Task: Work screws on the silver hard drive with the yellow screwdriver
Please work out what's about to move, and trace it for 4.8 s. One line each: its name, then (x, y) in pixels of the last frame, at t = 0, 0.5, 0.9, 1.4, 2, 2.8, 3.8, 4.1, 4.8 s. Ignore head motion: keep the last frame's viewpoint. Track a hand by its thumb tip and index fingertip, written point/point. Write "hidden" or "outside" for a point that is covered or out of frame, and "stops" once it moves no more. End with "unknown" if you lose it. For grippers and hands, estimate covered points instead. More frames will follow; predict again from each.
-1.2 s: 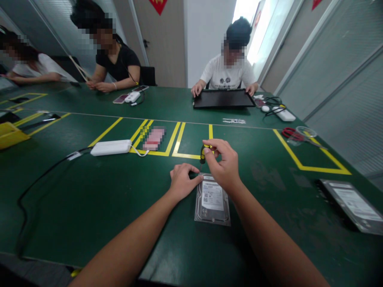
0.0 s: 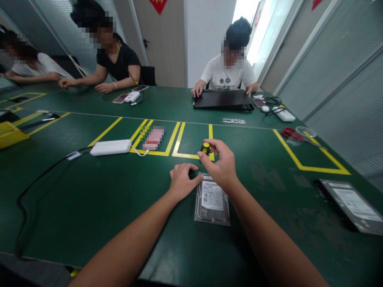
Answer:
yellow and black screwdriver: (205, 152) (212, 149) (244, 156) (265, 199) (260, 188) (250, 194) stops
left hand: (201, 176)/(196, 171) (202, 177)/(197, 171) (202, 177)/(198, 172) (201, 177)/(199, 173) (203, 183)/(204, 175) (231, 235)/(238, 218) (227, 234)/(234, 219) stops
right hand: (202, 153)/(204, 143) (204, 151)/(207, 148) (222, 155)/(227, 151) (255, 190)/(242, 181) (254, 193)/(241, 185) (251, 198)/(237, 188) (280, 203)/(275, 192) unknown

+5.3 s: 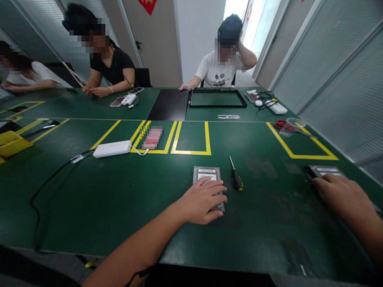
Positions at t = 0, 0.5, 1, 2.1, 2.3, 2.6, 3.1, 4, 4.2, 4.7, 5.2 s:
small metal screw: hidden hidden hidden hidden hidden hidden (217, 182) (214, 181) (211, 177) hidden hidden
left hand: (222, 215)/(227, 202) (222, 215)/(227, 202) (222, 215)/(227, 202) (222, 214)/(227, 202) (221, 215)/(227, 202) (222, 212)/(227, 199) (215, 185)/(217, 181) (211, 182)/(213, 183) (208, 179)/(210, 180) (210, 175)/(211, 175) (214, 167)/(217, 167)
right hand: (317, 184)/(313, 182) (312, 185)/(310, 182) (314, 184)/(311, 183) (312, 178)/(310, 177) (288, 170)/(286, 170) (245, 167)/(244, 171) (219, 180)/(219, 185) (218, 184)/(216, 186) (217, 186)/(214, 189) (216, 192)/(212, 192) (216, 194)/(212, 193)

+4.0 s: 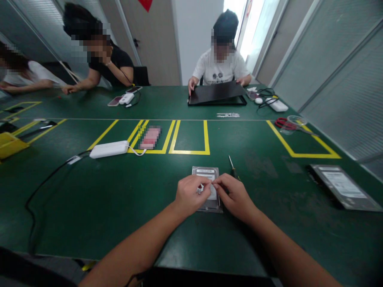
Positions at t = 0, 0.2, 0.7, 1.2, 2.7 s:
left hand: (208, 184)/(210, 185) (205, 180)/(207, 181) (207, 176)/(209, 176) (212, 167)/(215, 167) (218, 168)/(220, 169)
right hand: (215, 185)/(213, 188) (215, 188)/(212, 191) (213, 194)/(210, 194) stops

